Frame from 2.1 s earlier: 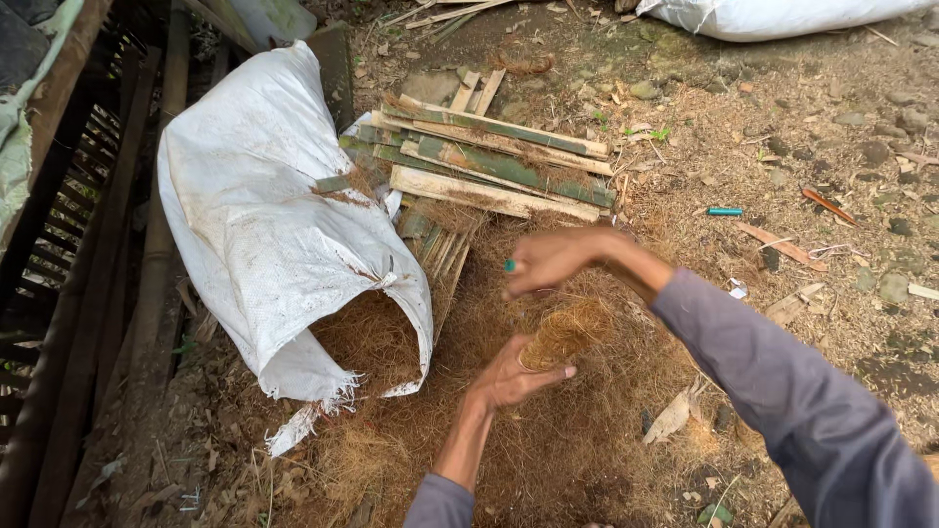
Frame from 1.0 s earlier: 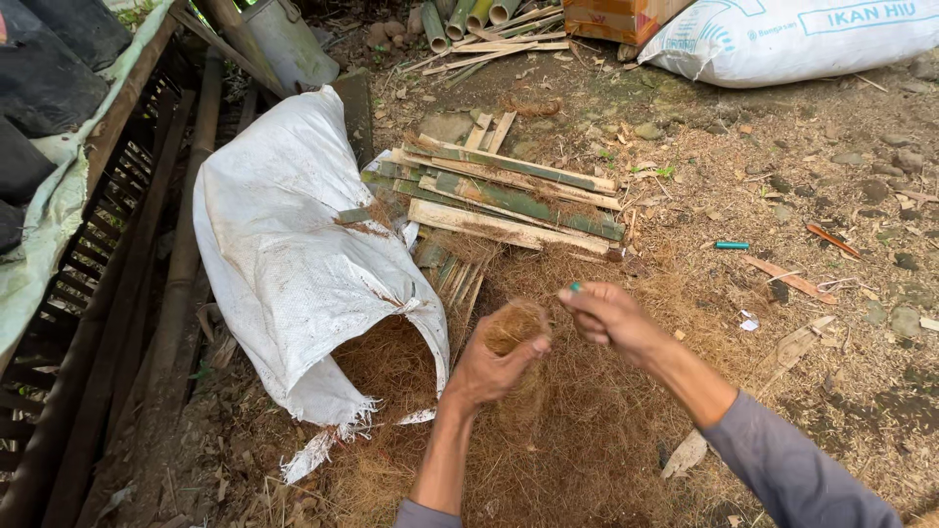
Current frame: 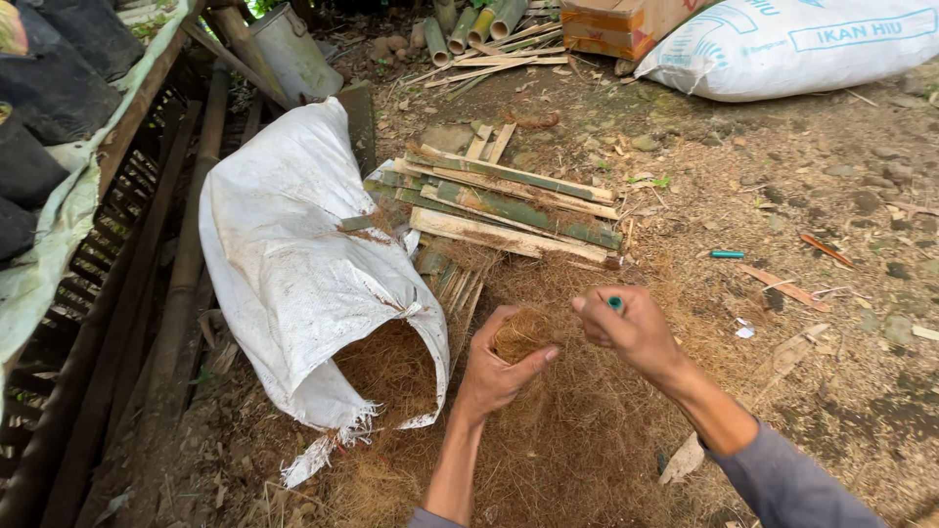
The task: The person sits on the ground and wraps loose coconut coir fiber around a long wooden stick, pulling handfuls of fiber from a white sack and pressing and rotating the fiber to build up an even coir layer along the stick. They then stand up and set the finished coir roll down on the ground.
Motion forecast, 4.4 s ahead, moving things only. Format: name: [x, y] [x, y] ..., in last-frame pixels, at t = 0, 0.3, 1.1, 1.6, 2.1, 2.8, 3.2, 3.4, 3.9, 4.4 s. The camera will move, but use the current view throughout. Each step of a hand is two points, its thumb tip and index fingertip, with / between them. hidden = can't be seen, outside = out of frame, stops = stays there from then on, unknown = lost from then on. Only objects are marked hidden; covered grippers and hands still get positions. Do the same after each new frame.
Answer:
coir-wrapped stick: [522, 337] [543, 356] [523, 337] [530, 333] [564, 345] [513, 327] [545, 336] [562, 349] [607, 352] [599, 346]
small thread spool with teal core: [615, 304] [548, 268] [536, 459] [601, 300] [514, 299] [528, 414] [584, 330] [605, 306] [585, 312] [564, 341]
left hand: [554, 362]/[539, 318] [572, 359]/[552, 329] [547, 340]/[542, 298] [564, 351]/[538, 300] [594, 352]/[577, 320] [521, 360]/[516, 292] [493, 331]/[527, 290] [493, 322]/[529, 291] [513, 312]/[563, 299] [508, 309]/[558, 296]
right hand: [575, 308]/[606, 338] [533, 288]/[568, 301] [515, 410]/[527, 406] [570, 300]/[590, 328] [525, 324]/[553, 314] [519, 422]/[523, 418] [577, 339]/[580, 356] [594, 322]/[578, 323] [595, 305]/[566, 306] [571, 356]/[571, 343]

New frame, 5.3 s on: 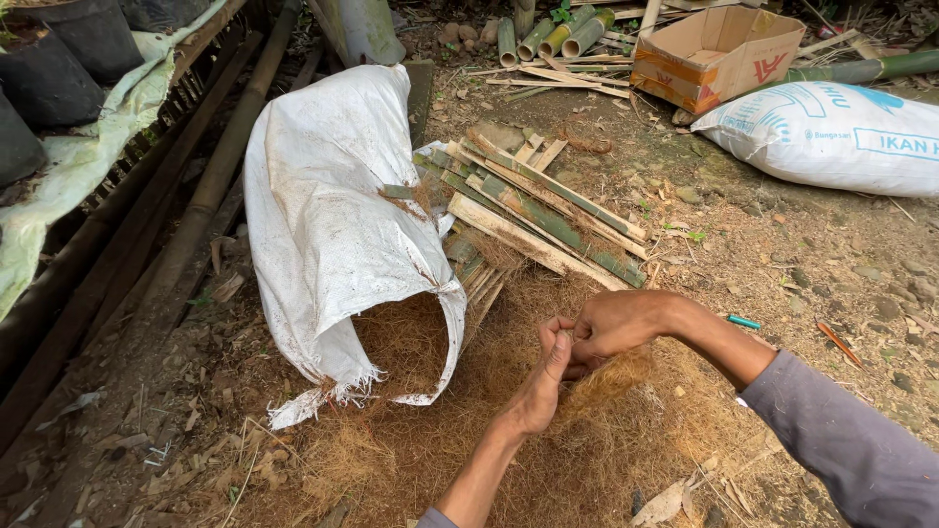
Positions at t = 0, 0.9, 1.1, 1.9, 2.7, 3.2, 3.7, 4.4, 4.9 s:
coir-wrapped stick: [609, 381] [551, 349] [566, 359] [537, 317] [572, 346] [614, 347] [622, 364] [633, 389] [638, 378]
small thread spool with teal core: hidden [681, 363] [623, 372] [602, 435] [620, 296] [645, 345] [672, 399] [603, 365] [610, 354]
left hand: [561, 342]/[574, 329] [531, 332]/[545, 313] [539, 349]/[558, 329] [557, 339]/[532, 300] [588, 367]/[589, 331] [609, 377]/[589, 330] [586, 340]/[611, 341] [602, 346]/[594, 326] [604, 344]/[598, 333]
right hand: [572, 358]/[599, 366] [641, 358]/[641, 368] [587, 371]/[590, 361] [571, 396]/[591, 430] [586, 304]/[589, 310] [525, 402]/[508, 391] [649, 395]/[643, 374] [671, 399]/[611, 355] [670, 354]/[614, 345]

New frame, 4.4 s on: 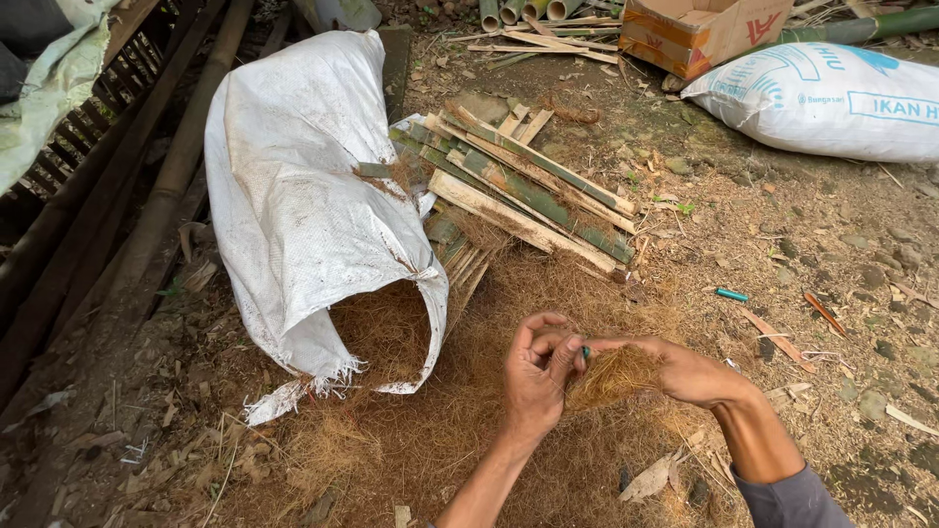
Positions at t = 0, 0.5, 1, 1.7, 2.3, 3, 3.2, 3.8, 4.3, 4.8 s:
coir-wrapped stick: [612, 378] [617, 368] [614, 371] [594, 408] [575, 407] [532, 319] [491, 302] [536, 324] [555, 322] [585, 323]
small thread spool with teal core: [582, 355] [588, 344] [587, 350] [601, 368] [603, 359] [683, 363] [709, 381] [650, 475] [597, 399] [594, 394]
left hand: [579, 340]/[571, 319] [582, 337]/[576, 325] [584, 320]/[575, 314] [582, 331]/[577, 328] [584, 362]/[584, 340] [535, 351]/[530, 306] [502, 327]/[496, 301] [523, 336]/[529, 294] [533, 347]/[541, 301] [563, 350]/[576, 310]
right hand: [650, 388]/[590, 344] [650, 343]/[593, 336] [633, 354]/[591, 337] [623, 377]/[583, 362] [607, 405]/[588, 367] [684, 364]/[680, 359] [694, 377]/[687, 382] [642, 470]/[613, 489] [564, 376]/[578, 411] [587, 360]/[598, 387]

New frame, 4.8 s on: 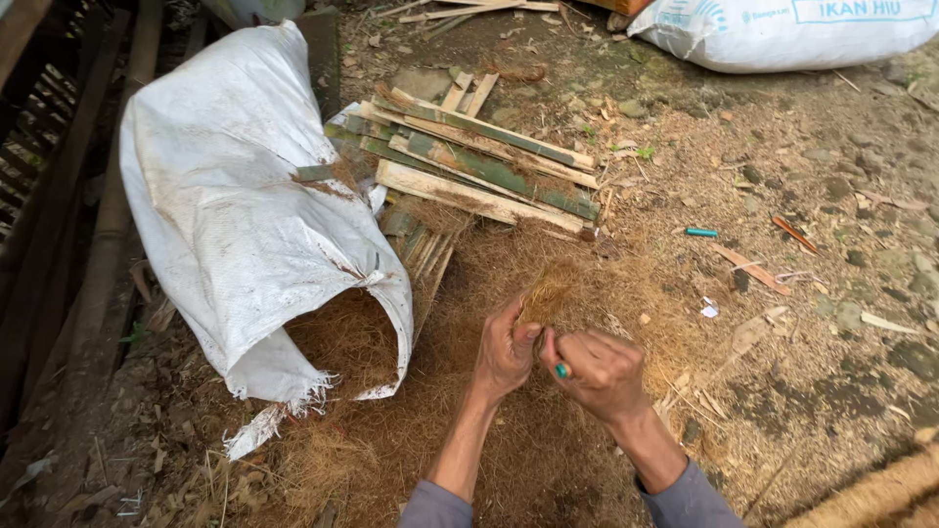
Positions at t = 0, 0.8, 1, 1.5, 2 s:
coir-wrapped stick: [543, 301] [425, 179] [420, 197] [620, 325] [874, 428]
small thread spool with teal core: [563, 370] [580, 462] [583, 490] outside outside
left hand: [521, 335]/[535, 288] [443, 136]/[439, 121] [389, 109]/[423, 108] [630, 231]/[633, 236] [816, 365]/[816, 334]
right hand: [550, 338]/[567, 362] [585, 471]/[579, 469] outside/[578, 524] outside outside

